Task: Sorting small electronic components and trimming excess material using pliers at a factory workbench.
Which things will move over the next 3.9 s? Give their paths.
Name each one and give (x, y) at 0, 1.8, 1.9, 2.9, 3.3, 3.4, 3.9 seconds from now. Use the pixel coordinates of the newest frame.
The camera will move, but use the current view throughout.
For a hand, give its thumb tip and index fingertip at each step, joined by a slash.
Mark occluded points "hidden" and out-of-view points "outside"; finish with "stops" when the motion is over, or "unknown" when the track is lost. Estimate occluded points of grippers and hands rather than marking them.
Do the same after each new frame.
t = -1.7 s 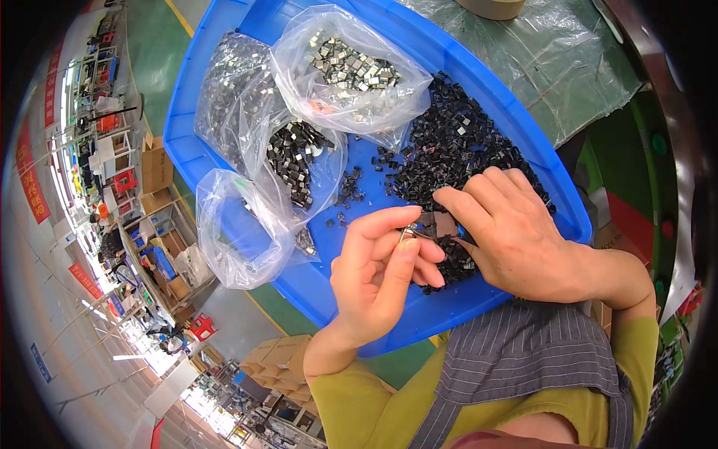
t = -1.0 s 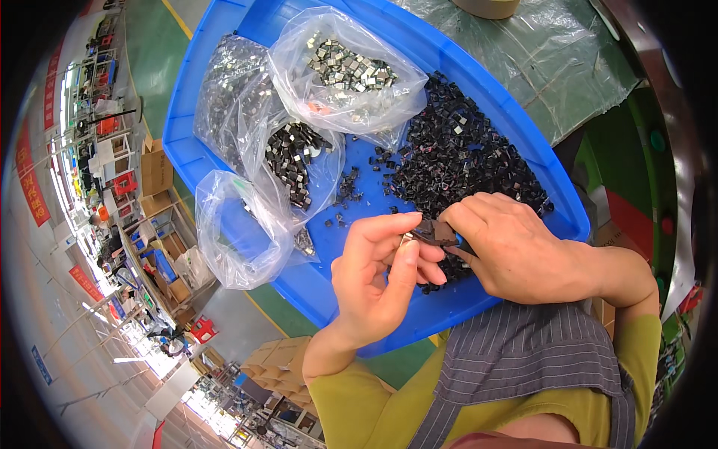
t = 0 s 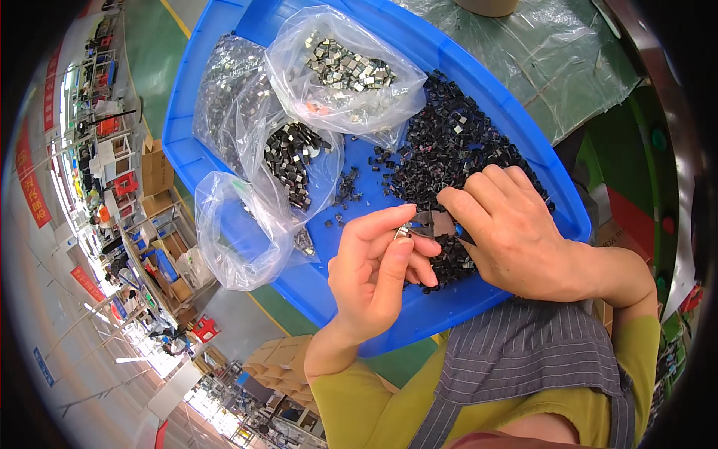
blue-and-black handled cutting pliers: (450, 226) (452, 241) (452, 240) (456, 242) (452, 233) stops
small silver electronic component: (404, 231) (403, 234) (405, 233) (397, 234) (399, 236) (398, 235) (386, 231)
left hand: (399, 240)/(401, 202) (404, 242)/(409, 209) (404, 243)/(409, 209) (386, 240)/(406, 209) (381, 240)/(391, 218) (380, 240)/(391, 218) (370, 239)/(378, 214)
right hand: (464, 226)/(457, 212) (455, 258)/(461, 240) (453, 260)/(460, 241) (453, 272)/(450, 251) (465, 241)/(445, 213) (466, 231)/(446, 206) (482, 228)/(445, 195)

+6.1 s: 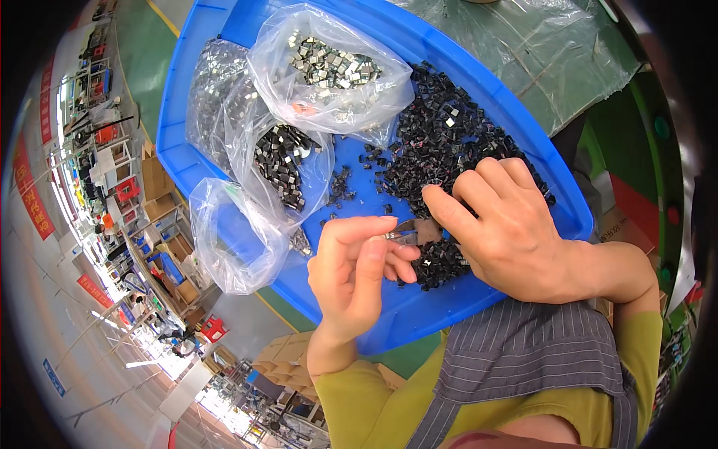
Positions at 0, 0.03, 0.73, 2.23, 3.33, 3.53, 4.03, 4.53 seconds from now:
blue-and-black handled cutting pliers: (435, 231) (435, 231) hidden (442, 229) (447, 246) (448, 245) (456, 239) (457, 229)
small silver electronic component: (389, 236) (389, 236) (392, 233) (386, 235) (403, 239) (404, 236) (409, 234) (415, 233)
left hand: (375, 238)/(384, 217) (375, 238)/(384, 217) (378, 237)/(386, 217) (369, 241)/(368, 220) (388, 242)/(381, 229) (390, 239)/(383, 227) (416, 235)/(405, 229) (416, 242)/(406, 237)

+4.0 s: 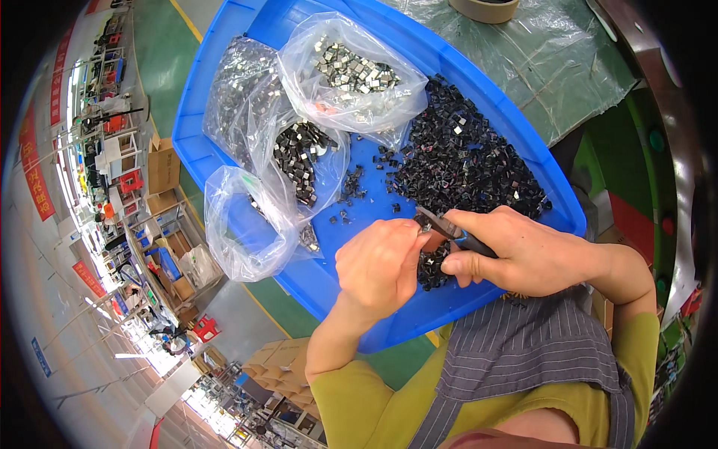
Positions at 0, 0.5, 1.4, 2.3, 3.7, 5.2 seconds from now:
blue-and-black handled cutting pliers: (459, 236) (459, 226) (469, 263) (483, 230) (463, 250) (476, 207)
small silver electronic component: (416, 228) (421, 227) (439, 236) (412, 232) hidden hidden
left hand: (422, 232)/(412, 222) (422, 237)/(414, 228) (421, 235)/(417, 221) (414, 239)/(401, 231) (298, 159)/(297, 150) (438, 219)/(420, 182)
right hand: (445, 263)/(444, 249) (445, 262)/(433, 242) (458, 305)/(426, 273) (461, 252)/(454, 222) (481, 260)/(454, 219) (469, 233)/(451, 191)

